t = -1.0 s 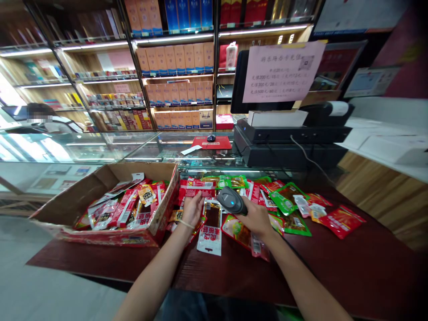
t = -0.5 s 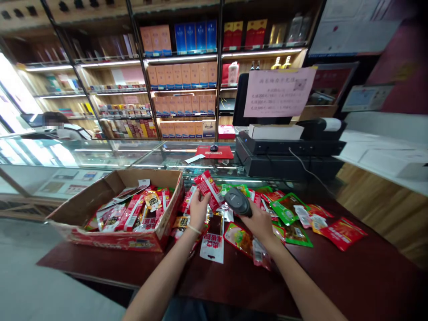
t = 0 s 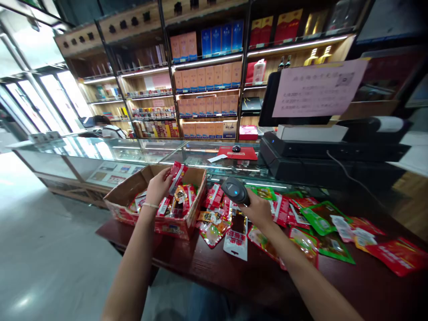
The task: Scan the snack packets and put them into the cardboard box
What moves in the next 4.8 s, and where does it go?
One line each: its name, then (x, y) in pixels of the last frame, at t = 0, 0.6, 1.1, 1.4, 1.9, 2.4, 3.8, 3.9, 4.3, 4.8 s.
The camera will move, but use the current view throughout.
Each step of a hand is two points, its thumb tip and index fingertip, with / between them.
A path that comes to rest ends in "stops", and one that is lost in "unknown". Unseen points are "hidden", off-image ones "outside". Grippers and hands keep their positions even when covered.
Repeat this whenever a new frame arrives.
black handheld barcode scanner: (236, 192) (253, 200) (271, 205) (270, 208) (279, 193) (256, 211) (225, 185) (222, 186) (253, 199) (330, 235)
white packet with dark brown snack: (237, 232) (237, 232) (237, 232) (238, 236) (240, 190) (235, 184) (173, 188) stops
left hand: (172, 176)/(172, 169) (223, 199)/(226, 193) (244, 230)/(245, 210) (245, 214)/(243, 213) (232, 192)/(230, 192) (229, 190)/(227, 189) (161, 182)/(155, 173) (158, 183)/(154, 176) (217, 197)/(215, 185) (298, 260)/(295, 240)
right hand: (239, 201)/(240, 190) (258, 211)/(259, 202) (274, 214)/(277, 205) (275, 217)/(276, 206) (281, 203)/(286, 195) (263, 222)/(261, 210) (228, 195)/(231, 186) (225, 196)/(228, 189) (257, 210)/(259, 199) (337, 252)/(343, 243)

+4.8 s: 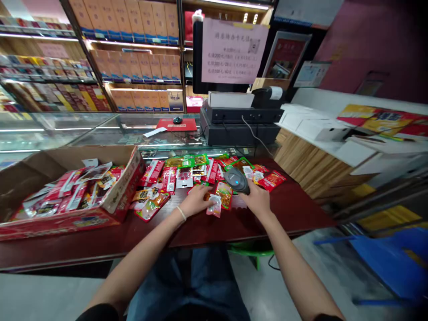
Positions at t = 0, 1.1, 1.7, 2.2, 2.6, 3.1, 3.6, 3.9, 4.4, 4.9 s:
black handheld barcode scanner: (237, 180) (202, 169) (193, 183) (195, 180) (186, 169) (169, 168) (182, 176) (184, 176) (190, 170) (178, 184)
small pink and clear snack packet: (214, 205) (170, 164) (168, 167) (168, 167) (134, 157) hidden hidden hidden hidden hidden
small yellow and clear snack packet: (146, 194) (146, 194) (146, 194) (146, 194) (146, 194) (146, 194) (150, 191) (153, 190) (162, 172) (160, 172)
left hand: (215, 204)/(215, 190) (164, 165)/(163, 167) (165, 167)/(164, 166) (166, 166)/(163, 166) (125, 147)/(127, 145) (92, 165)/(98, 159) (158, 197)/(157, 185) (163, 196)/(164, 187) (156, 165)/(159, 167) (150, 167)/(159, 165)
right hand: (239, 190)/(243, 183) (205, 176)/(206, 167) (201, 187)/(199, 178) (202, 184)/(200, 176) (192, 175)/(190, 165) (173, 175)/(174, 165) (186, 183)/(187, 172) (187, 182)/(189, 173) (193, 176)/(194, 169) (184, 189)/(183, 179)

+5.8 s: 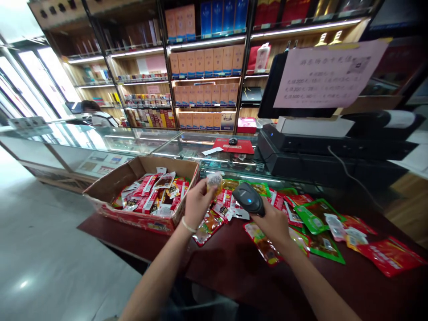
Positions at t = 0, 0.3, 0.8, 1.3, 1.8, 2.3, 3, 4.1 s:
black handheld barcode scanner: (249, 199) (230, 193) (246, 198) (259, 207) (252, 212) (243, 220) (251, 211) (276, 200)
small yellow and clear snack packet: (215, 182) (166, 178) hidden hidden hidden hidden hidden hidden
small red and clear snack packet: hidden (200, 214) (200, 214) (225, 201) (221, 199) (217, 195) (219, 187) (158, 194)
left hand: (216, 188)/(215, 183) (166, 180)/(168, 169) (221, 213)/(228, 200) (230, 218)/(237, 205) (217, 192)/(219, 187) (211, 190)/(219, 186) (222, 194)/(219, 188) (236, 195)/(242, 186)
right hand: (251, 208)/(254, 201) (233, 204)/(236, 194) (248, 207)/(252, 199) (263, 216)/(266, 205) (256, 221)/(259, 209) (248, 228)/(249, 216) (257, 221)/(257, 208) (279, 209)/(284, 199)

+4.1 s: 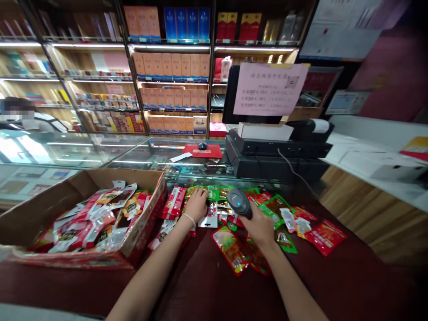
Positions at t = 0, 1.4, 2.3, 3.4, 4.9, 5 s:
black handheld barcode scanner: (239, 203) (221, 218) (226, 213) (209, 225) stops
green snack packet: (203, 193) (190, 192) (175, 173) (111, 197) stops
small red and clear snack packet: (163, 234) (163, 234) (163, 234) (166, 237) (186, 204) (186, 206)
left hand: (204, 203)/(210, 192) (190, 196)/(188, 193) (174, 185)/(173, 178) (178, 251)/(179, 236) (188, 203)/(183, 201) (187, 203)/(183, 200)
right hand: (242, 212)/(246, 202) (226, 227)/(226, 213) (230, 222)/(232, 210) (213, 238)/(215, 222) (217, 236)/(217, 223) (218, 235)/(217, 223)

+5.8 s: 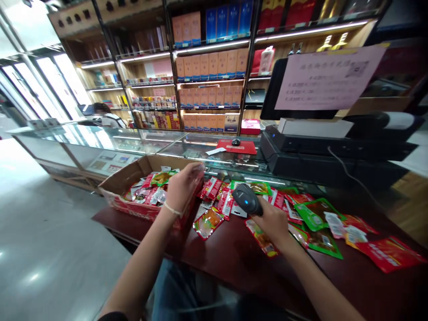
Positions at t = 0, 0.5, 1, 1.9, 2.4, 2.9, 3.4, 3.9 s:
black handheld barcode scanner: (247, 200) (232, 210) (243, 230) (265, 210) (265, 199) (260, 205) (263, 204) (247, 194)
red-edged orange snack packet: (209, 223) (209, 223) (213, 222) (221, 201) (232, 187) (233, 192) (232, 190) (173, 163)
left hand: (200, 175)/(201, 165) (173, 191)/(178, 182) (223, 239)/(217, 221) (218, 198)/(218, 201) (233, 191)/(231, 187) (234, 195)/(233, 191) (231, 193)/(228, 185) (168, 166)/(161, 154)
right hand: (252, 208)/(253, 199) (236, 221)/(240, 208) (250, 243)/(252, 228) (266, 220)/(275, 210) (272, 208)/(273, 196) (267, 213)/(267, 203) (268, 212)/(269, 201) (252, 202)/(255, 191)

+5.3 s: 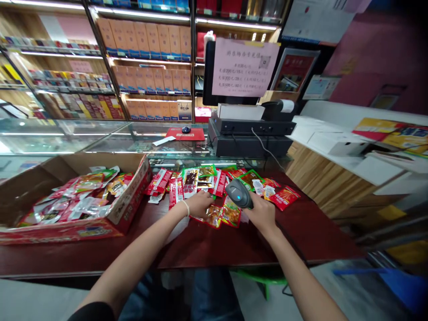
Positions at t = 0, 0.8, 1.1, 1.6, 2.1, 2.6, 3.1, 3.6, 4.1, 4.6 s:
black handheld barcode scanner: (239, 193) (200, 191) (199, 193) (202, 189) (180, 178) (191, 174) (217, 179) (217, 181) (218, 181) (211, 189)
red-edged orange snack packet: (210, 214) (179, 186) (181, 186) (183, 184) (115, 166) (113, 176) stops
white packet with dark brown snack: (190, 182) (190, 182) (190, 182) (190, 182) (190, 182) (190, 182) (190, 180) (192, 183) (173, 177) (173, 178)
left hand: (209, 220)/(214, 208) (176, 182)/(174, 180) (177, 184)/(175, 180) (177, 181)/(176, 177) (98, 169)/(91, 156) (130, 173)/(135, 165) (199, 190)/(193, 176) (184, 186)/(189, 178) (170, 180)/(174, 180) (173, 180)/(177, 181)
right hand: (244, 202)/(245, 192) (206, 195)/(205, 187) (204, 197)/(204, 188) (207, 193)/(207, 185) (186, 183)/(186, 173) (195, 183)/(197, 172) (220, 185)/(223, 175) (219, 187)/(222, 179) (219, 187)/(223, 180) (216, 196)/(214, 186)

